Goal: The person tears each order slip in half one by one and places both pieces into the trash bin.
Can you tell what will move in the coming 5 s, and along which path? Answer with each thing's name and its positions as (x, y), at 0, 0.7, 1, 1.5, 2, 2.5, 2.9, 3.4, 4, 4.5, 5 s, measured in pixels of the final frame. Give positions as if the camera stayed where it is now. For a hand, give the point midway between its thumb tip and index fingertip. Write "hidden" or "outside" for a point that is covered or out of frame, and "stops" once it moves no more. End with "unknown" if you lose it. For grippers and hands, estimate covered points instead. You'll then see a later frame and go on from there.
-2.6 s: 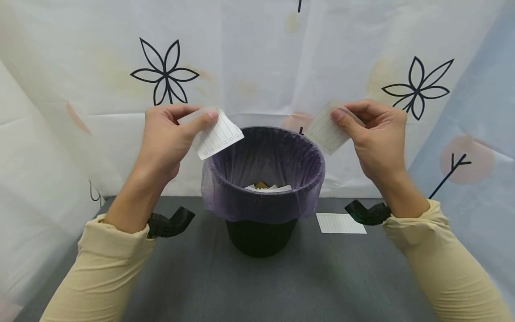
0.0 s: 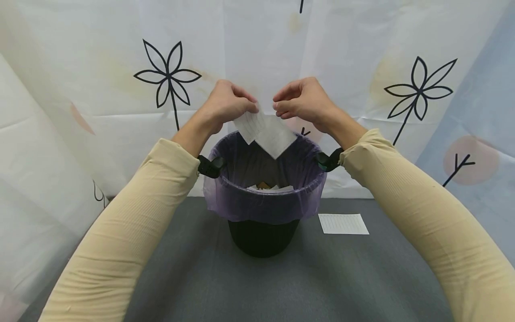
left hand: (256, 106) (254, 100) (251, 107) (240, 128) (235, 155) (234, 179) (235, 204) (230, 222) (243, 238) (266, 251) (292, 255)
right hand: (273, 103) (284, 99) (291, 104) (304, 124) (312, 150) (319, 173) (322, 196) (324, 215) (327, 223) (336, 225) (343, 222)

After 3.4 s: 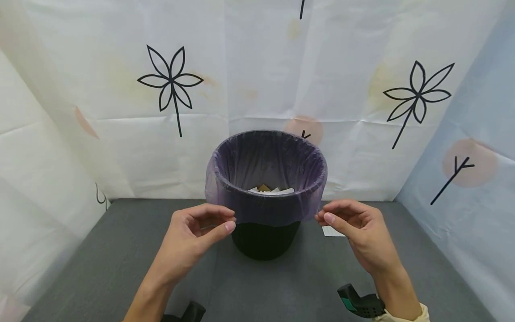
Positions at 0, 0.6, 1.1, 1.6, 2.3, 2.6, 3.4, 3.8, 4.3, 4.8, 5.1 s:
white lined order slip: (336, 231) (336, 231) (336, 231) (336, 231) (336, 231) (336, 231) (344, 223) (346, 230) (347, 234) (351, 238) (355, 238)
left hand: (232, 223) (244, 239) (267, 252) (293, 257) (322, 260) (328, 256) (330, 244) (326, 238) (327, 238) (326, 235) (335, 239)
right hand: (324, 216) (328, 224) (336, 226) (344, 223) (356, 217) (358, 216) (354, 220) (353, 227) (353, 235) (355, 234) (359, 234)

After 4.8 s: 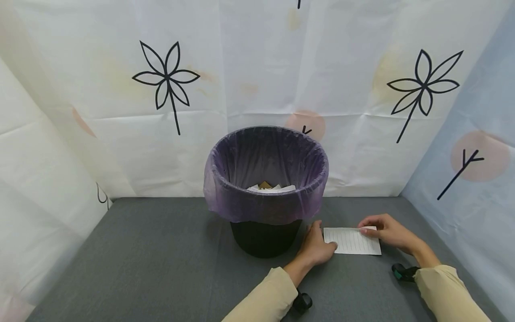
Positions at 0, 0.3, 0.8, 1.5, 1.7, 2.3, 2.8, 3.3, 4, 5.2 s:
white lined order slip: (352, 241) (355, 243) (355, 237) (340, 242) (333, 244) (297, 238) (270, 237) (266, 245) (264, 253) (265, 253)
left hand: (329, 233) (338, 237) (341, 243) (331, 240) (323, 241) (279, 227) (250, 223) (253, 229) (260, 237) (264, 241)
right hand: (359, 232) (362, 231) (358, 227) (355, 224) (353, 229) (320, 230) (291, 227) (280, 230) (269, 236) (266, 241)

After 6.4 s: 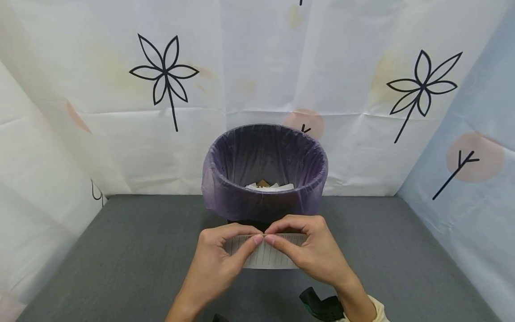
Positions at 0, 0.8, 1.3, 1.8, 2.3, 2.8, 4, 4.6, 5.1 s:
white lined order slip: (265, 251) (260, 257) (259, 253) (261, 250) (256, 247) (236, 244) (217, 154) (238, 119) (240, 118)
torn half of white order slip: hidden hidden hidden hidden hidden (295, 231) (330, 153) (303, 107) (283, 103)
left hand: (262, 238) (258, 236) (254, 235) (253, 234) (246, 230) (236, 225) (213, 131) (238, 99) (248, 100)
right hand: (264, 240) (263, 240) (270, 238) (273, 234) (279, 228) (290, 220) (323, 135) (294, 93) (275, 92)

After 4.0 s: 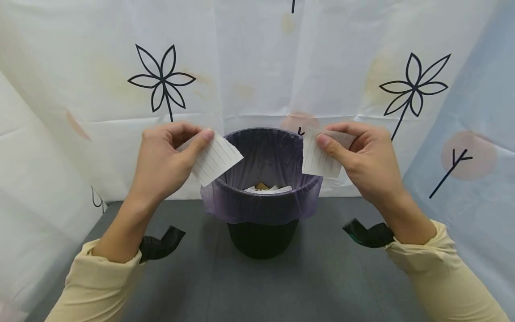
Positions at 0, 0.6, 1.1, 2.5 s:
white lined order slip: (214, 157) (234, 123) (236, 122) (246, 137)
torn half of white order slip: (323, 154) (296, 111) (277, 107) (279, 133)
left hand: (209, 135) (233, 104) (244, 105) (253, 120)
right hand: (316, 137) (288, 97) (270, 97) (270, 120)

